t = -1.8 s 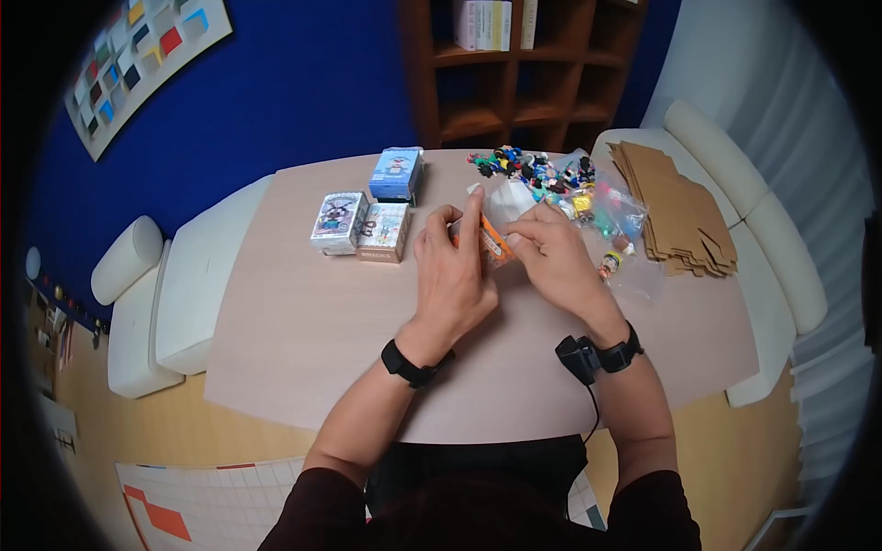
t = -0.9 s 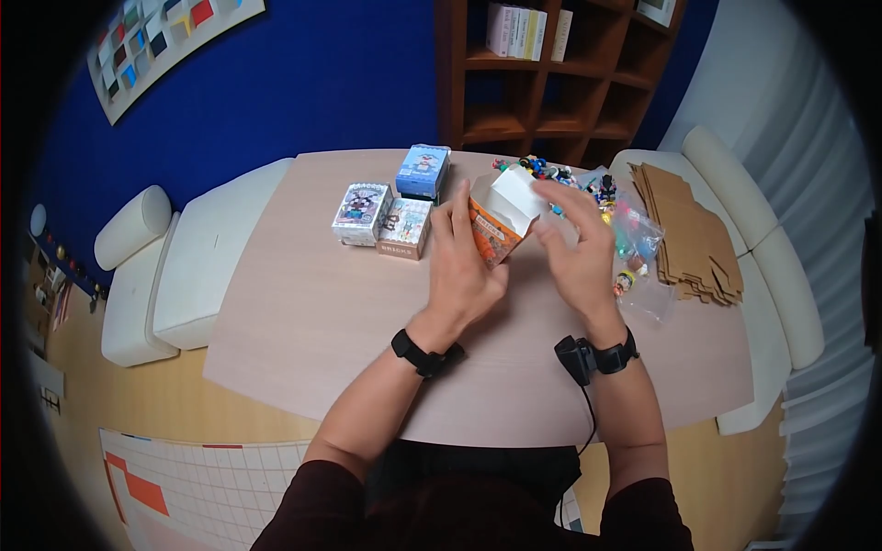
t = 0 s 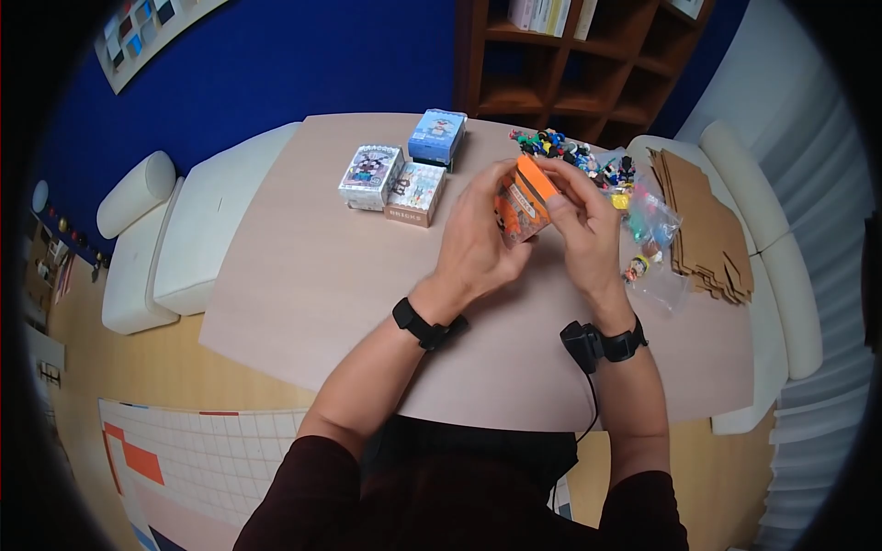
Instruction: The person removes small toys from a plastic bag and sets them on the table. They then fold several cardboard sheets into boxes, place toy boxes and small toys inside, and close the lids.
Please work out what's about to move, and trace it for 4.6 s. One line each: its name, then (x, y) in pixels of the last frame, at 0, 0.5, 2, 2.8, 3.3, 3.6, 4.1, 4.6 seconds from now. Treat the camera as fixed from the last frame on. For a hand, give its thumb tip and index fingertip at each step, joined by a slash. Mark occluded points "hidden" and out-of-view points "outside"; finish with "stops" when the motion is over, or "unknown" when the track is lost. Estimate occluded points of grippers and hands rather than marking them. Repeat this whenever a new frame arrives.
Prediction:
orange toy box: (525, 201) (519, 203) hidden (423, 179) stops
blue toy box: (436, 135) (436, 135) (449, 124) (549, 155) (534, 206) (541, 217) (555, 234) (552, 234)
clear bag with yellow and red toy: (648, 274) (648, 274) (644, 273) (629, 243) (609, 236) (630, 232) (606, 225) (591, 213)
left hand: (526, 230)/(512, 161) (519, 220)/(518, 162) (465, 140)/(432, 112) (540, 195)/(521, 116) (532, 248)/(516, 174) (521, 250)/(524, 181) (522, 256)/(551, 198) (526, 259)/(550, 201)
right hand: (552, 194)/(543, 162) (525, 204)/(527, 167) (635, 285)/(654, 252) (633, 237)/(627, 210) (606, 247)/(601, 223) (636, 221)/(635, 213) (620, 223)/(620, 208) (588, 239)/(583, 220)

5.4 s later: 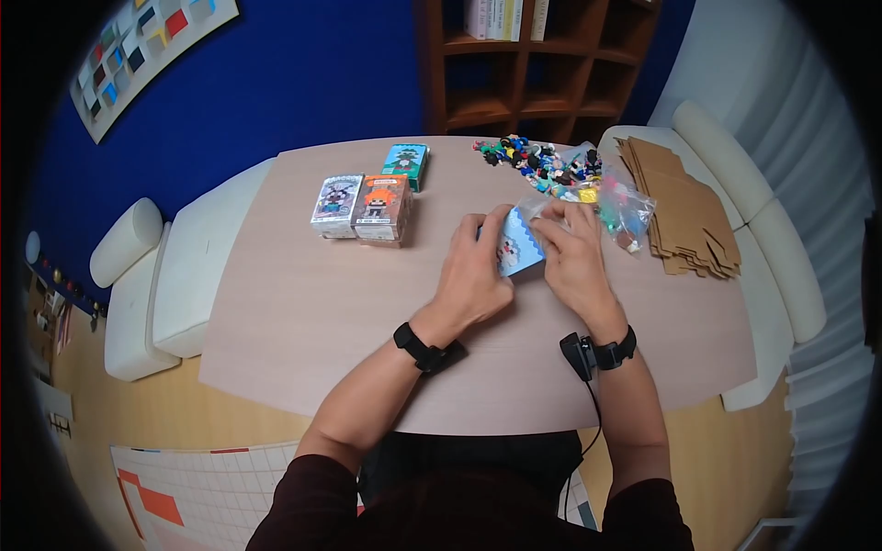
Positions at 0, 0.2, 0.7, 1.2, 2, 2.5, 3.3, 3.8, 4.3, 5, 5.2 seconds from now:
blue toy box: (517, 244) (517, 244) (519, 237) (518, 235) (515, 237) (352, 160) (335, 192) stops
green toy box: (405, 164) (405, 164) (405, 164) (405, 164) (405, 164) (405, 164) (405, 164) (423, 155) (444, 133) (498, 214) (502, 222)
clear bag with white and yellow toy: (630, 241) (630, 241) (630, 241) (630, 241) (630, 241) (630, 241) (660, 225) (668, 220) (687, 211) (638, 225) (641, 223)
left hand: (498, 271)/(508, 206) (500, 269)/(514, 201) (511, 271)/(504, 193) (505, 270)/(511, 195) (512, 273)/(517, 199) (375, 179)/(347, 137) (435, 144)/(405, 126) (432, 165)/(410, 150) (449, 148)/(430, 118) (497, 252)/(484, 167) (482, 254)/(488, 176)
right hand: (549, 244)/(535, 225) (538, 257)/(526, 236) (551, 224)/(551, 195) (536, 229)/(533, 199) (516, 240)/(525, 205) (594, 214)/(605, 196) (638, 225)/(653, 214) (625, 239)/(641, 218) (644, 220)/(653, 204) (590, 223)/(580, 197) (593, 230)/(585, 192)

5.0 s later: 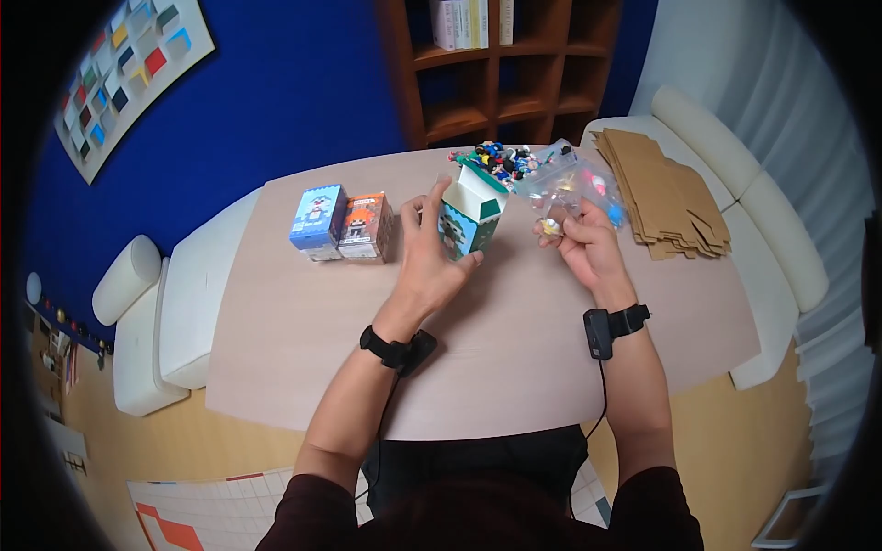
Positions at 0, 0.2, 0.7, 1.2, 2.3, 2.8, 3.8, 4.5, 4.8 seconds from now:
green toy box: (469, 220) (473, 228) (484, 249) (478, 253) (482, 247) (483, 251) (484, 258) (431, 210) (356, 190)
clear bag with white and yellow toy: (555, 211) (509, 209) (471, 221) (467, 234) hidden hidden hidden hidden hidden
left hand: (472, 258)/(449, 178) (459, 261)/(453, 185) (465, 275)/(479, 201) (471, 281)/(486, 217) (483, 276)/(459, 207) (494, 283)/(476, 224) (492, 288)/(478, 226) (444, 240)/(414, 190) (380, 203)/(347, 181)
right hand: (563, 219)/(550, 194) (563, 224)/(552, 189) (514, 235)/(521, 199) (503, 256)/(505, 239) (508, 238)/(512, 216) (511, 231)/(513, 204) (502, 251)/(493, 238) (507, 239)/(504, 231) (489, 261)/(486, 258)

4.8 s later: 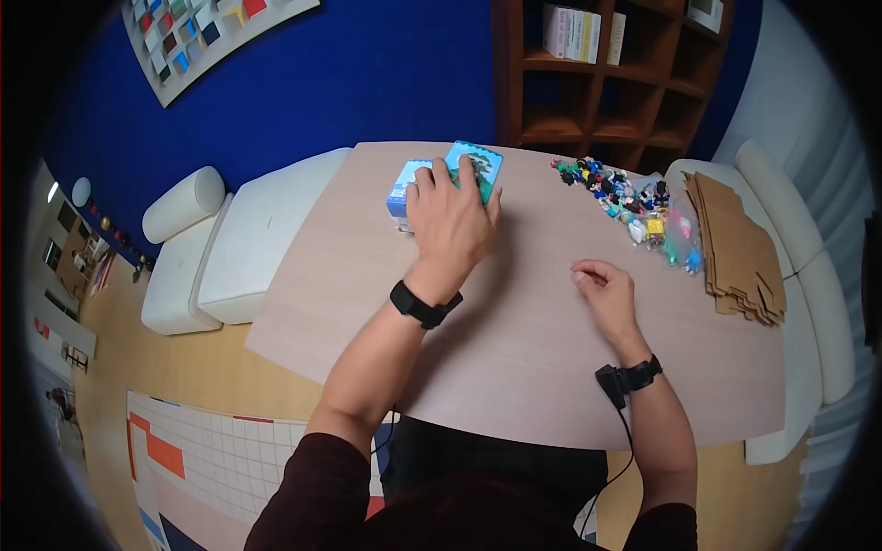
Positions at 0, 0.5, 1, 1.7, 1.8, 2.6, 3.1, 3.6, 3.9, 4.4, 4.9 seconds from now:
orange toy box: (471, 208) (471, 208) (453, 227) (480, 190) stops
blue toy box: (408, 187) (408, 187) (422, 182) (447, 152) stops
green toy box: (473, 172) (465, 193) (465, 192) (486, 158) stops
white and purple toy box: (405, 226) (413, 224) (420, 223) (443, 189) stops
white and brown toy box: (456, 240) (456, 240) (452, 238) (477, 200) stops
left hand: (494, 191)/(465, 160) (438, 169)/(386, 143) (418, 177)/(410, 180) (438, 144)/(422, 150) (425, 145)/(406, 147) outside/(715, 544) (707, 386)/(722, 385) (605, 243)/(615, 249) (548, 221)/(570, 217) (544, 230)/(568, 227) (547, 233)/(567, 230)
right hand: (578, 274)/(575, 271) (563, 286)/(573, 249) (464, 236)/(484, 178) (490, 193)/(509, 142) (507, 202)/(523, 156) (651, 252)/(648, 244) (682, 251)/(685, 247) (713, 283)/(749, 274) (728, 278)/(753, 276) (751, 293)/(769, 305) (742, 286)/(753, 293)

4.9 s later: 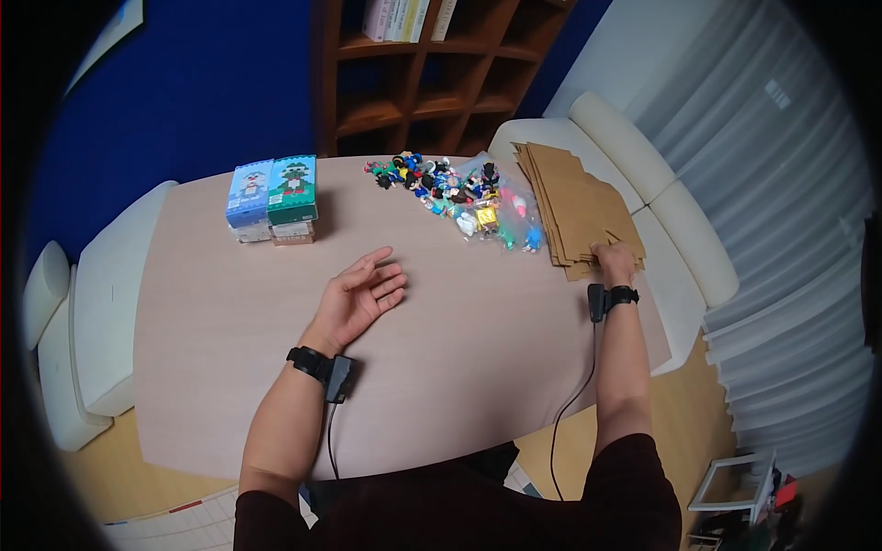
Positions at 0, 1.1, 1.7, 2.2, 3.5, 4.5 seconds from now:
brown cardboard box blank: (588, 207) (580, 204) (581, 178) (418, 216) (437, 264) (412, 256)
left hand: (368, 263)/(390, 249) (374, 267)/(392, 253) (403, 268)/(407, 240) (363, 295)/(315, 206) (370, 326)/(398, 297) (373, 338)/(386, 293)
right hand: (593, 249)/(605, 251) (590, 241)/(594, 244) (638, 198)/(634, 184) (491, 256)/(483, 245) (520, 275)/(508, 261) (475, 325)/(468, 248)

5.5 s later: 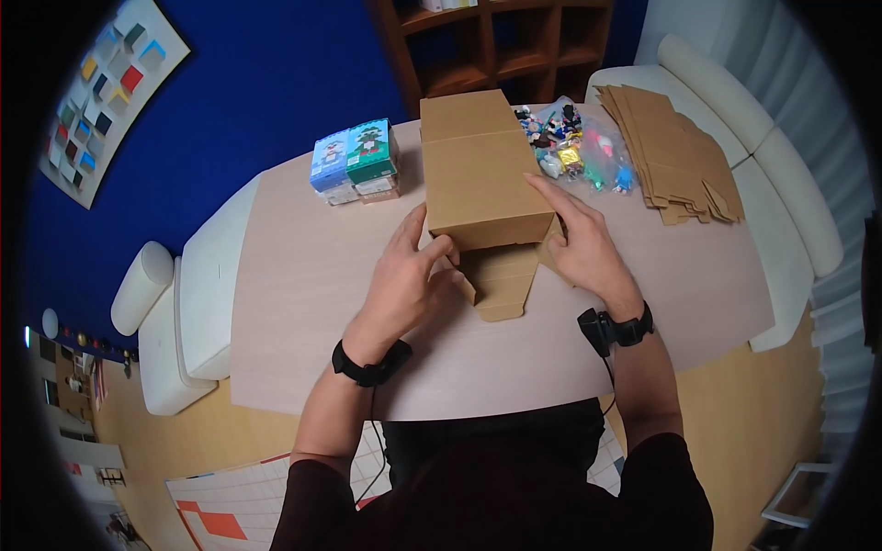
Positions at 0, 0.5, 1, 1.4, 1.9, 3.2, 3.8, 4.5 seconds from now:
brown cardboard box blank: (485, 196) (488, 192) (481, 194) (475, 205) (479, 207) (490, 210) (489, 216) (461, 225)
left hand: (452, 275)/(453, 253) (447, 260)/(448, 211) (452, 246)/(440, 182) (414, 213)/(431, 176) (419, 198)/(436, 167) (430, 320)/(412, 262) (464, 269)/(434, 214) (425, 247)/(425, 223)
right hand: (561, 235)/(534, 173) (566, 229)/(543, 169) (560, 228)/(540, 176) (552, 234)/(533, 181) (524, 264)/(525, 166) (538, 236)/(553, 224) (531, 243)/(546, 233) (528, 267)/(493, 215)

